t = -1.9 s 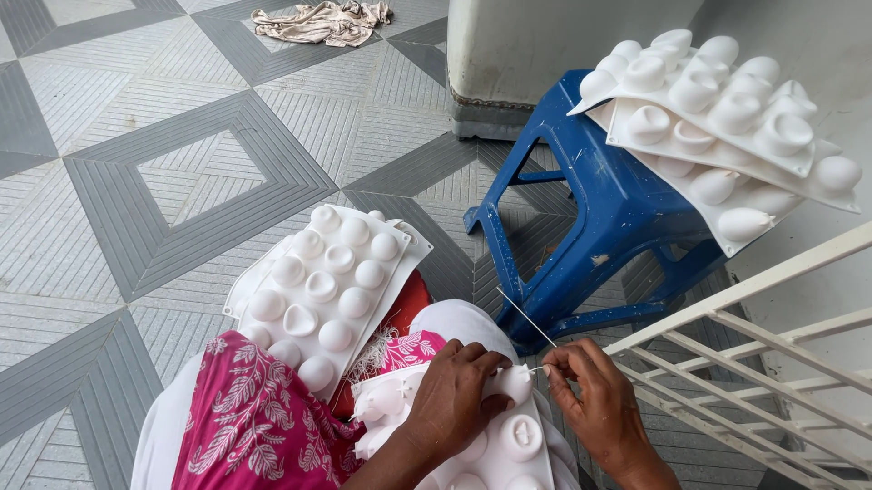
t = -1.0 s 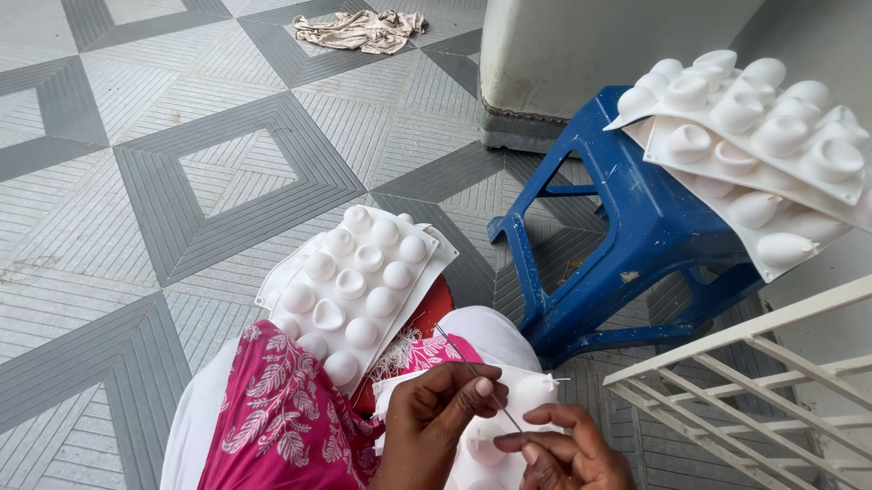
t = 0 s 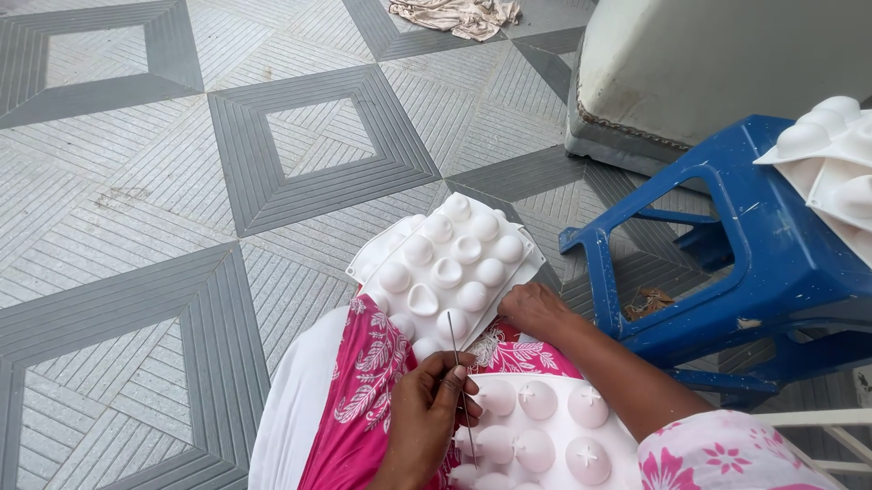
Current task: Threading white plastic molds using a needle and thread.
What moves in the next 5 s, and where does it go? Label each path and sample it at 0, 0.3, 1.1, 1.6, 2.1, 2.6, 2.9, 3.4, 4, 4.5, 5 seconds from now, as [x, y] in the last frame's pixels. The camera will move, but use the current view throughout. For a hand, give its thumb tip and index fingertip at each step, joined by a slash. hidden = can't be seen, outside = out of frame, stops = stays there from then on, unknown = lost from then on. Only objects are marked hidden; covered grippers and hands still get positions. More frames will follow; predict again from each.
long metal needle: [461, 381] [463, 384] [578, 429] [605, 438] [610, 448] [613, 458] stops
short white wick thread: hidden hidden [603, 447] [616, 440] [628, 433] [623, 446] [622, 445] [624, 445] [625, 442] stops
left hand: [461, 369]/[474, 363] [463, 371]/[475, 365] [594, 444]/[584, 433] [612, 462]/[604, 448] [613, 479]/[594, 457] outside/[594, 466] stops
right hand: [513, 314]/[509, 315] [517, 318]/[517, 311] [618, 468]/[626, 465] [628, 470]/[608, 442] [650, 440]/[629, 437] [658, 437]/[640, 434] [655, 437]/[639, 434] [651, 437]/[633, 433] [655, 440]/[639, 435] [655, 439]/[636, 436] [645, 442]/[631, 428]

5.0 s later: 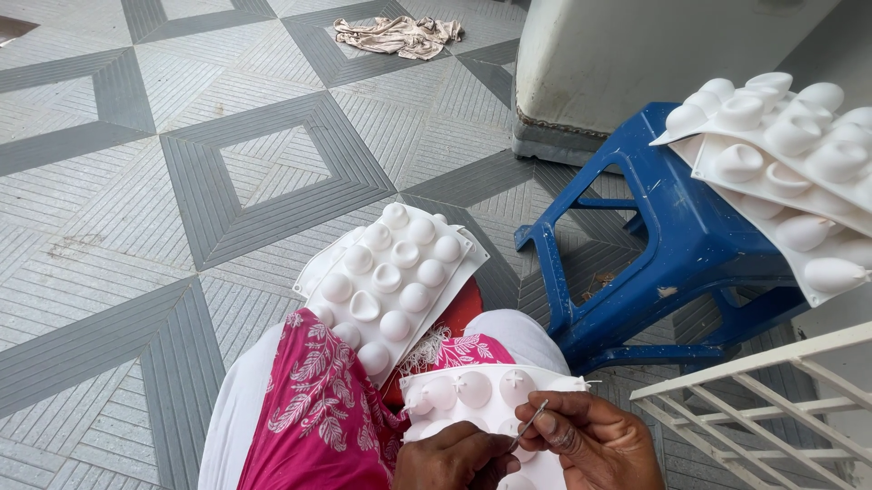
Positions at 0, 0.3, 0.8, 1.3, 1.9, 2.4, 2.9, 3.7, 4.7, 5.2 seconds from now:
long metal needle: [519, 434] [519, 441] [525, 440] [524, 439] [598, 394] [593, 463] [637, 465] [623, 461] [515, 344] [515, 381]
white silicone mold with wicks: [497, 436] [497, 436] [497, 436] [497, 436] [496, 446] [502, 445] [512, 428] [513, 425] [515, 408] [514, 402]
short white wick thread: [534, 415] [545, 405] [528, 425] [524, 426] [655, 371] [641, 440] [686, 449] [660, 451] [494, 297] [522, 407]
left hand: [516, 464]/[505, 445] [509, 434]/[502, 422] [516, 434]/[509, 414] [511, 436]/[506, 421] [489, 417]/[483, 411] outside/[507, 478] [555, 484]/[549, 463] [550, 475]/[544, 464] [514, 392]/[511, 398] [523, 409]/[521, 420]
right hand: [551, 416]/[541, 405] [554, 412]/[558, 374] [540, 429]/[549, 378] [537, 429]/[545, 389] [665, 387]/[674, 373] [669, 465]/[674, 443] [717, 474]/[724, 452] [693, 476]/[706, 452] outside/[579, 478] [569, 471]/[569, 450]

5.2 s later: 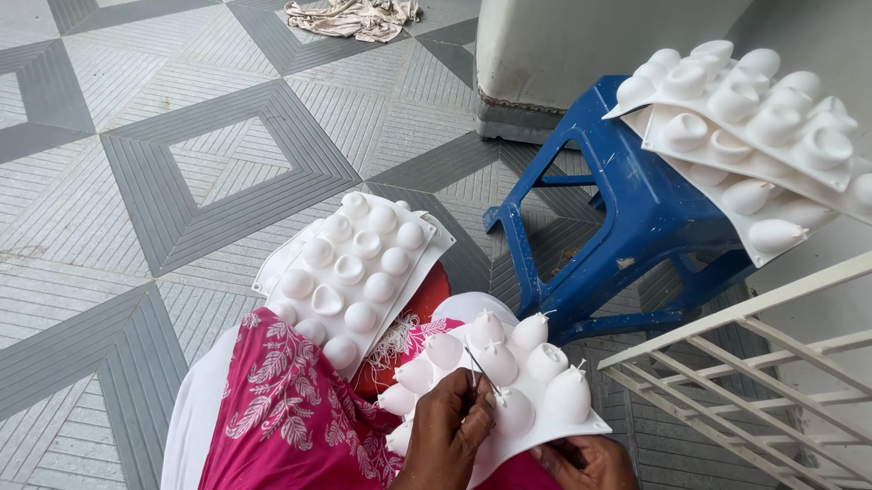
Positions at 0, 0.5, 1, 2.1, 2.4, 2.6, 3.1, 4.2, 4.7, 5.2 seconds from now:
long metal needle: [481, 370] [618, 378] [714, 384] [274, 391] [281, 399] [283, 402] [294, 384] [393, 373] [428, 384] [443, 393]
white silicone mold with wicks: [490, 391] [495, 406] [486, 409] stops
short white wick thread: [500, 395] [509, 424] [537, 438] stops
short white wick thread: hidden hidden hidden hidden hidden [360, 372] [367, 322] [443, 407] [467, 419] [483, 425]
left hand: [490, 397]/[489, 407] [503, 423]/[498, 423] [488, 414]/[488, 409] [269, 387]/[282, 367] [271, 390]/[281, 371] [273, 390]/[283, 371] [301, 389]/[316, 374] [405, 381]/[415, 396] [444, 421]/[444, 417] [461, 422]/[447, 421]
right hand: [544, 453]/[544, 432] outside [755, 473]/[753, 458] [374, 373]/[361, 380] [370, 372]/[372, 374] [373, 362]/[372, 356] [372, 328]/[369, 311] [457, 426]/[468, 390] [495, 435]/[504, 399] [464, 441]/[457, 403]

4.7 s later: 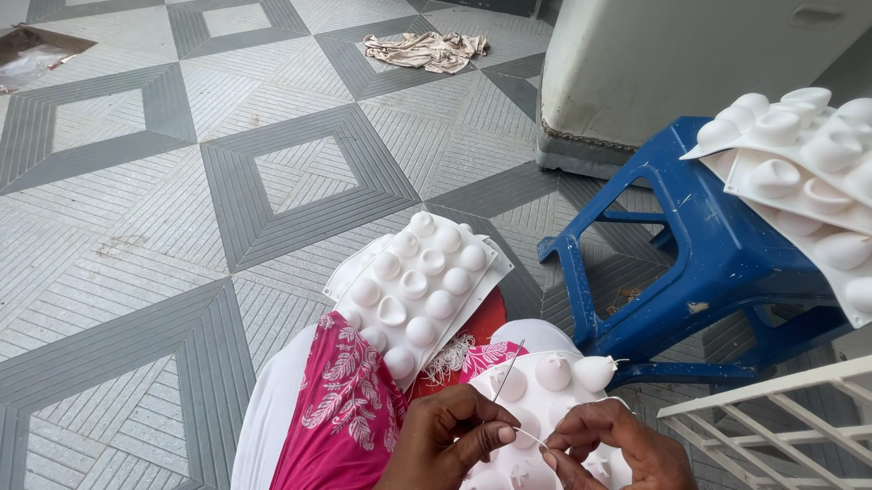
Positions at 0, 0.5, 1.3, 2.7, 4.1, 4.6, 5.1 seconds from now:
long metal needle: [496, 395] [509, 405] [542, 444] [544, 456] [656, 421] [642, 405] [641, 406]
short white wick thread: [530, 436] [545, 444] [570, 456] [565, 457] [775, 424] [734, 435] [709, 435]
left hand: [511, 433]/[509, 429] [528, 436]/[511, 434] [528, 488]/outside outside [521, 428]/[520, 419] [569, 410]/[564, 411] [573, 425]/[567, 411]
right hand: [554, 456]/[566, 421] [524, 458]/[518, 418] [586, 419]/[570, 414] [576, 426]/[561, 421] [747, 401]/[757, 395] [709, 408]/[725, 403] [699, 404]/[704, 396]

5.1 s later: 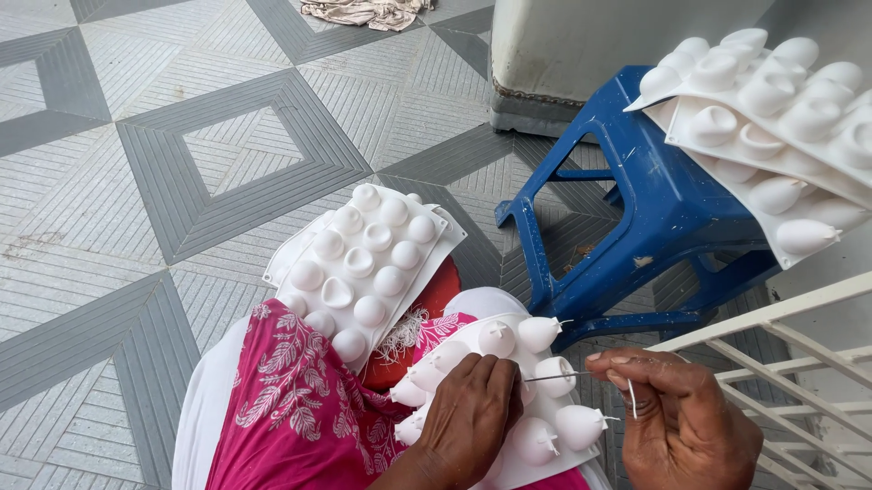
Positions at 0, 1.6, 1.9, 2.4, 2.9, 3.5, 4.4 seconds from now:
long metal needle: [570, 374] hidden hidden [412, 381] [286, 391] [282, 403] [297, 394]
white silicone mold with wicks: [501, 400] [504, 395] [491, 395] [483, 390] stops
short white wick thread: [632, 396] [505, 374] [517, 367] [517, 367] hidden hidden hidden
left hand: [515, 396]/[508, 383] [493, 378]/[487, 376] [494, 382]/[490, 372] [404, 392]/[414, 386] [276, 379]/[276, 375] [272, 381]/[273, 378] [289, 376]/[287, 372]
right hand: [623, 367]/[627, 359] [616, 441]/[602, 441] [672, 439]/[665, 438] [439, 456]/[447, 454] [357, 369]/[349, 368] [353, 358]/[356, 351] [369, 372]/[373, 364]

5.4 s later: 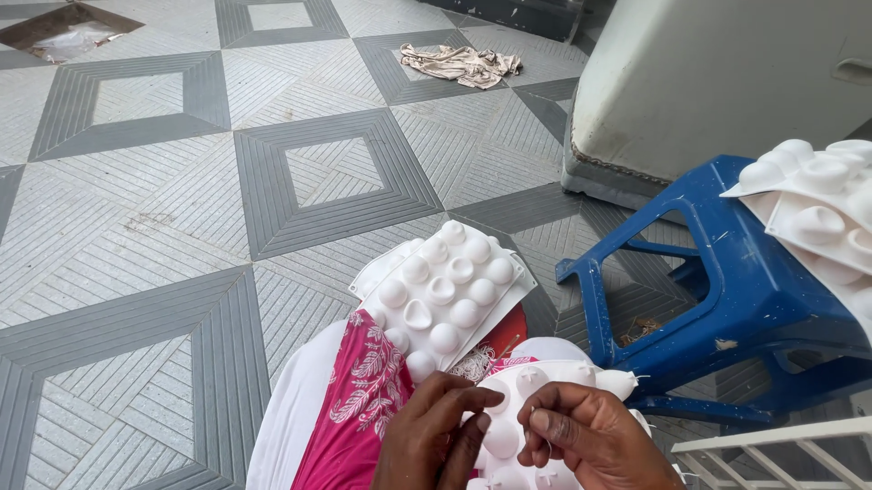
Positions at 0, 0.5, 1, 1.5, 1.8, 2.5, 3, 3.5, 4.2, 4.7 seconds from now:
long metal needle: [477, 402] [549, 401] [523, 394] [547, 427] [547, 432] [548, 434] [550, 436] [550, 437] [551, 438] hidden
short white wick thread: [542, 438] [566, 457] [548, 427] [593, 450] [595, 446] [593, 446] [592, 446] [596, 447] [587, 447] [579, 434]
left hand: [480, 419]/[492, 400] [548, 448]/[542, 430] [513, 437]/[530, 428] [523, 443]/[530, 422] [526, 448]/[537, 412] [540, 454]/[535, 422] [537, 457]/[536, 423] [539, 458]/[536, 425] [538, 462]/[538, 427] [570, 449]/[569, 423]
right hand: [541, 409]/[527, 415] [570, 432]/[536, 435] [562, 429]/[552, 426] [596, 416]/[582, 410] [597, 416]/[588, 411] [596, 416]/[589, 414] [594, 417]/[587, 416] [596, 415]/[592, 418] [593, 418]/[580, 416] [577, 432]/[564, 433]

